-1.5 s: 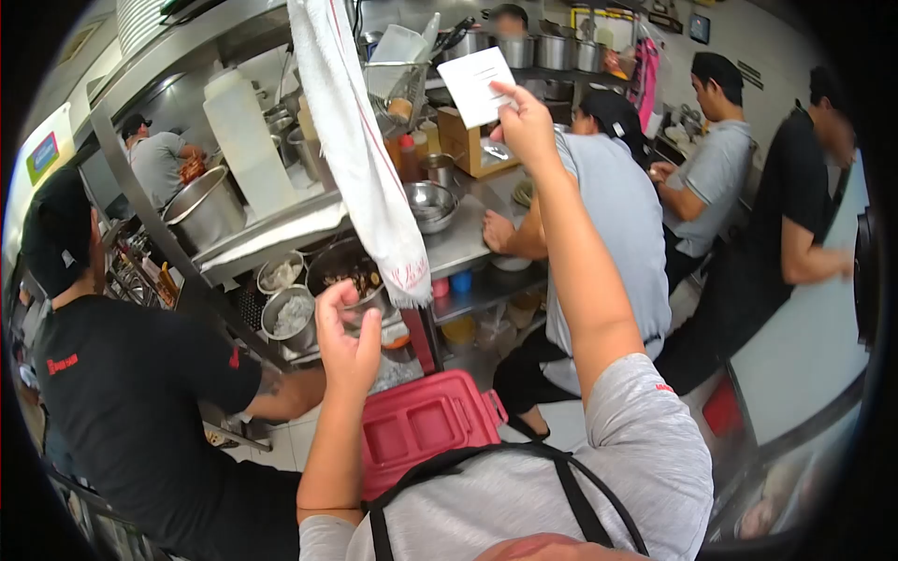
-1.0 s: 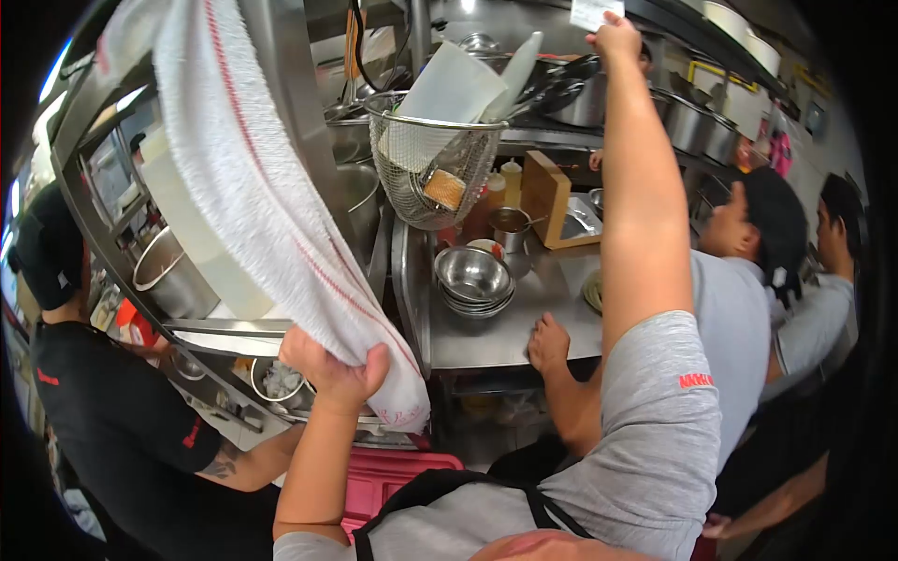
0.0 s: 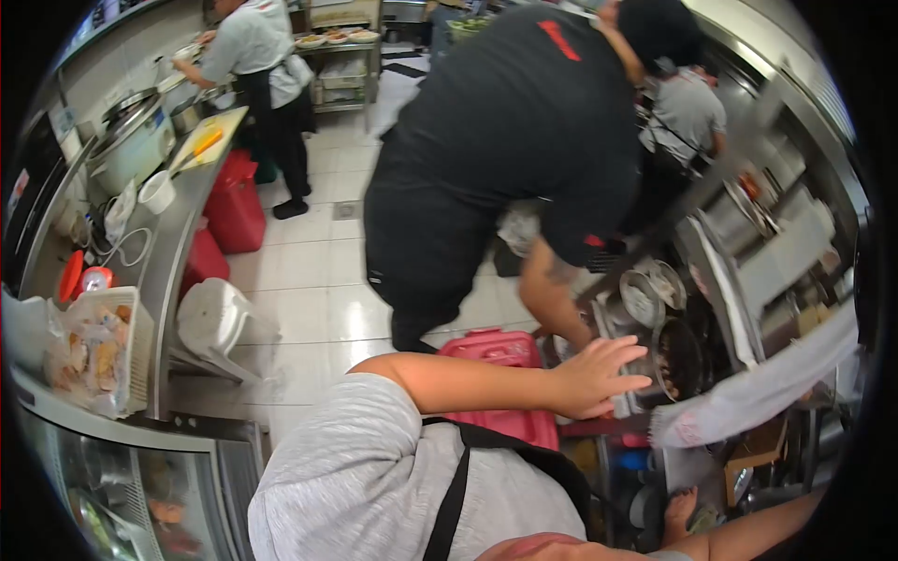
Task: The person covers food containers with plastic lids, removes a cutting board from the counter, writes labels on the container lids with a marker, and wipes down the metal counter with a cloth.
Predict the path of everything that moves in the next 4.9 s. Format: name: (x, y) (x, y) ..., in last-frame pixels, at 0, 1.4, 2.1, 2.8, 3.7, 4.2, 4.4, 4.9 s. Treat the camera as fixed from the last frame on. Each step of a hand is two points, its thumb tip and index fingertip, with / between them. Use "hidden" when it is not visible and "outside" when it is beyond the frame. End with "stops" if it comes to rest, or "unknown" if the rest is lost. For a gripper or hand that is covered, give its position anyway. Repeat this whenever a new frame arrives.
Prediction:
left hand: (607, 402)/(645, 382) (199, 189)/(200, 189) (194, 158)/(189, 161) (188, 139)/(183, 140) (143, 183)/(134, 194) (138, 202)/(131, 222) (139, 187)/(128, 200) (164, 188)/(151, 193)

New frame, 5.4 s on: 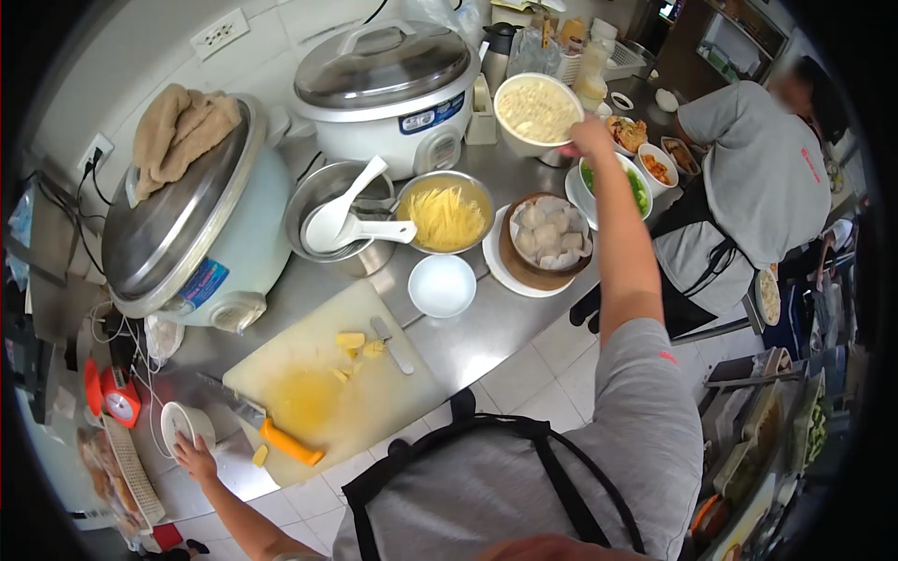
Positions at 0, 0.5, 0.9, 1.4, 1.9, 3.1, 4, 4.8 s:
paper tub of fried rice: (537, 114) (280, 287) (181, 433) stops
small white lidded tub: (187, 428) (166, 446) (158, 461) (155, 470) (163, 467) stops
left hand: (198, 439)/(177, 433) (180, 457)/(160, 453) (169, 474)/(152, 470) (168, 468)/(160, 462) (174, 462)/(167, 468) (605, 210)/(596, 167) (698, 272)/(697, 246) (757, 91)/(735, 44)
right hand: (574, 129)/(566, 119) (332, 247)/(298, 198) (181, 431)/(177, 421) (219, 447)/(222, 431) (521, 451)/(515, 437) (670, 331)/(663, 328) (703, 348)/(694, 351) (697, 366)/(691, 361)

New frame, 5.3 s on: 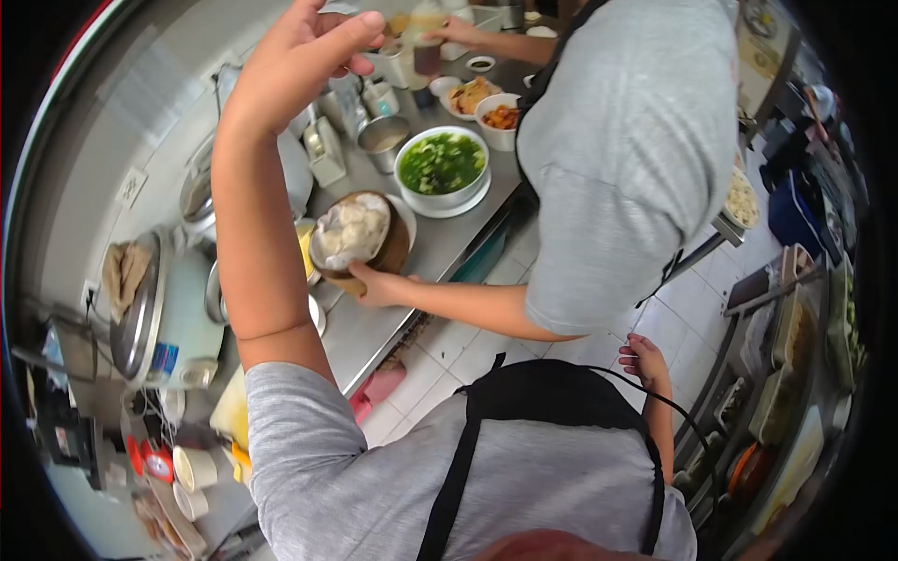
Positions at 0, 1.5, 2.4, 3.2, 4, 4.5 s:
clear plastic lid: hidden hidden hidden (667, 285) (461, 388) (208, 404)
left hand: (382, 22)/outside (494, 241)/(484, 224) (662, 290)/(655, 282) (669, 270)/(668, 274) (446, 403)/(442, 384) (187, 443)/(179, 405)
right hand: (632, 340)/(628, 337) (684, 270)/(682, 269) (680, 220)/(681, 218) (671, 270)/(667, 266) (668, 214)/(667, 215) (522, 346)/(518, 347)

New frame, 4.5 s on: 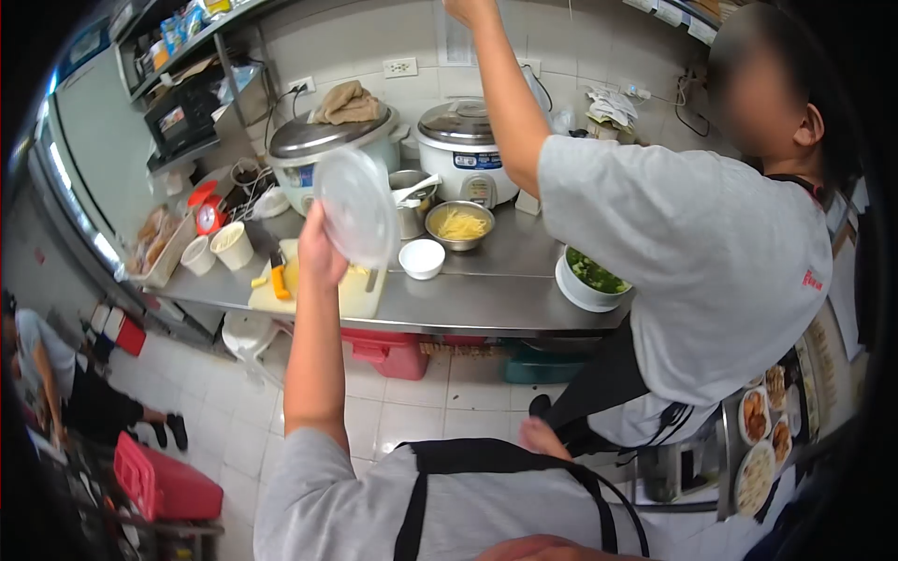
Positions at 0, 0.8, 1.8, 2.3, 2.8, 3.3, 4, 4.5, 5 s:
clear plastic lid: (355, 208) (240, 326) (199, 275) (193, 271) (211, 260) (238, 253) (276, 253) (285, 239) (181, 270)
printed order receipt: hidden (413, 65) (233, 279) (226, 264) (243, 242) (272, 238) (309, 242) (301, 220) (209, 252)
left hand: (315, 204)/(338, 187) (223, 329)/(231, 315) (183, 274)/(185, 270) (193, 257)/(205, 252) (216, 238)/(228, 234) (253, 230)/(271, 224) (292, 228)/(312, 223) (276, 217)/(289, 213) (181, 249)/(193, 242)
right hand: (520, 433)/(516, 431) (392, 47)/(404, 49) (212, 252)/(212, 262) (222, 244)/(223, 240) (278, 225)/(281, 217) (533, 190)/(535, 195) (534, 203)/(543, 208) (435, 128)/(432, 128) (201, 237)/(202, 242)

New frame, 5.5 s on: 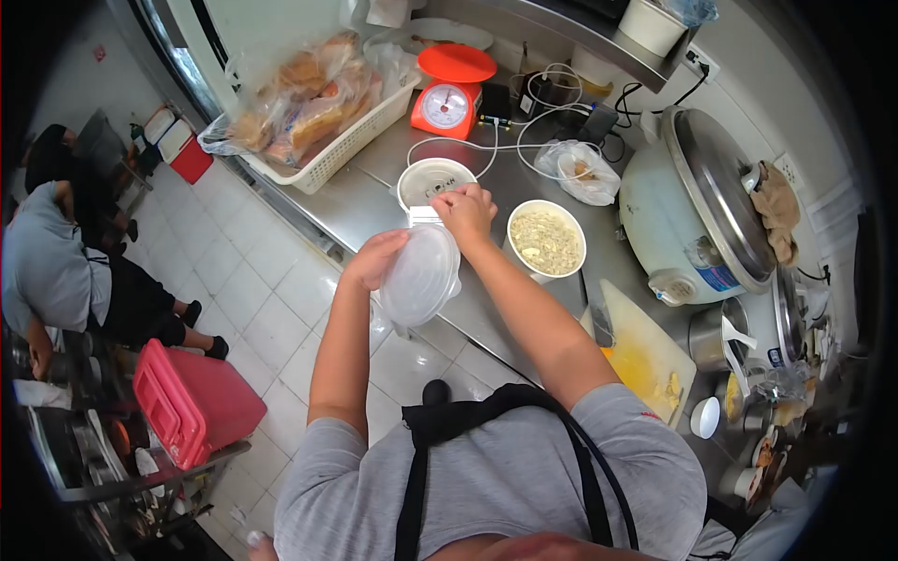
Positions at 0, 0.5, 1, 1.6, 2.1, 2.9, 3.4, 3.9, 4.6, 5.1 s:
paper tub of fried rice: (544, 241) (544, 241) (544, 241) (544, 241) (544, 241) (544, 241) (544, 241) (540, 238) (536, 264) (541, 262)
clear plastic lid: (420, 273) (410, 271) (413, 280) (505, 313) (564, 267) (579, 249) (562, 243) (541, 233) (540, 260) (549, 254)
clear plastic lid: hidden hidden hidden hidden hidden (633, 263) (603, 259) stops
left hand: (406, 235)/(421, 235) (386, 231)/(398, 234) (382, 246)/(395, 246) (488, 288)/(477, 270) (554, 298)/(556, 302) (576, 264)/(572, 263) (553, 285)/(551, 283) (541, 286)/(541, 281) (518, 242)/(512, 222) (515, 234)/(518, 232)
right hand: (436, 203)/(441, 202) (442, 193)/(462, 179) (466, 281)/(456, 285) (540, 321)/(540, 321) (589, 313)/(595, 313) (659, 299)/(659, 305) (629, 281)/(628, 287) (562, 225)/(578, 211) (550, 254)/(566, 239) (553, 227)/(552, 230)

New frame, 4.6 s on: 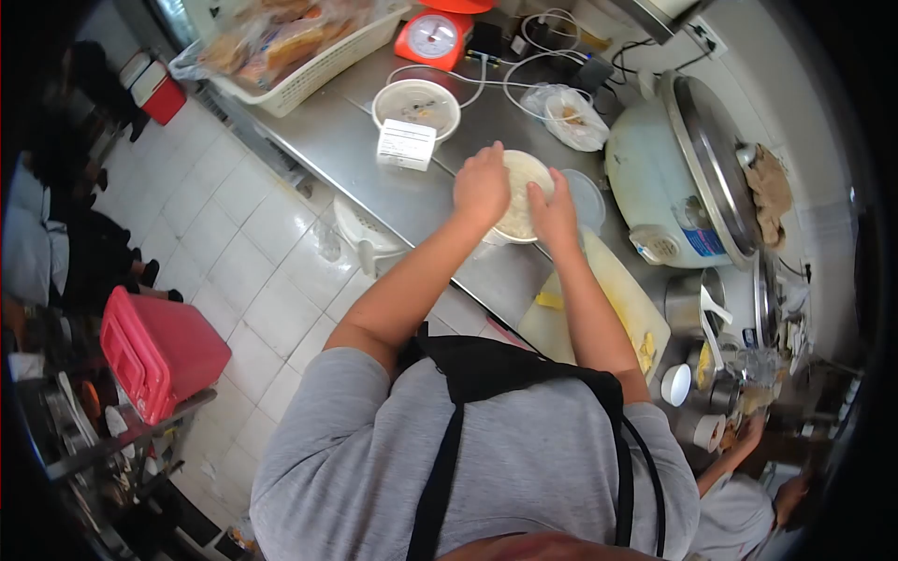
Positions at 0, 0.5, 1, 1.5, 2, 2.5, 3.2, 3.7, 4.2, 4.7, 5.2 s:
paper tub of fried rice: (516, 198) (519, 199) (514, 197) (513, 195) (507, 196) (515, 193) (506, 185) (493, 181) (560, 222) stops
clear plastic lid: (521, 195) (531, 190) (525, 187) (524, 184) (516, 186) (524, 186) (508, 183) (497, 173) (575, 217) stops
left hand: (499, 169)/(495, 148) (496, 162)/(500, 162) (498, 154)/(502, 155) (505, 149)/(506, 152) (499, 155)/(501, 156) (487, 156)/(490, 153) (480, 176)/(474, 163) (474, 172)/(472, 161) (667, 333)/(661, 310) (737, 418)/(738, 411) (707, 430)/(700, 413)
right hand: (534, 186)/(551, 174) (538, 161)/(536, 165) (537, 154)/(531, 159) (526, 151)/(525, 156) (532, 159)/(530, 163) (543, 174)/(548, 163) (540, 204)/(549, 183) (716, 344)/(712, 341) (736, 389)/(731, 386) (751, 403)/(755, 405) (715, 445)/(714, 437)

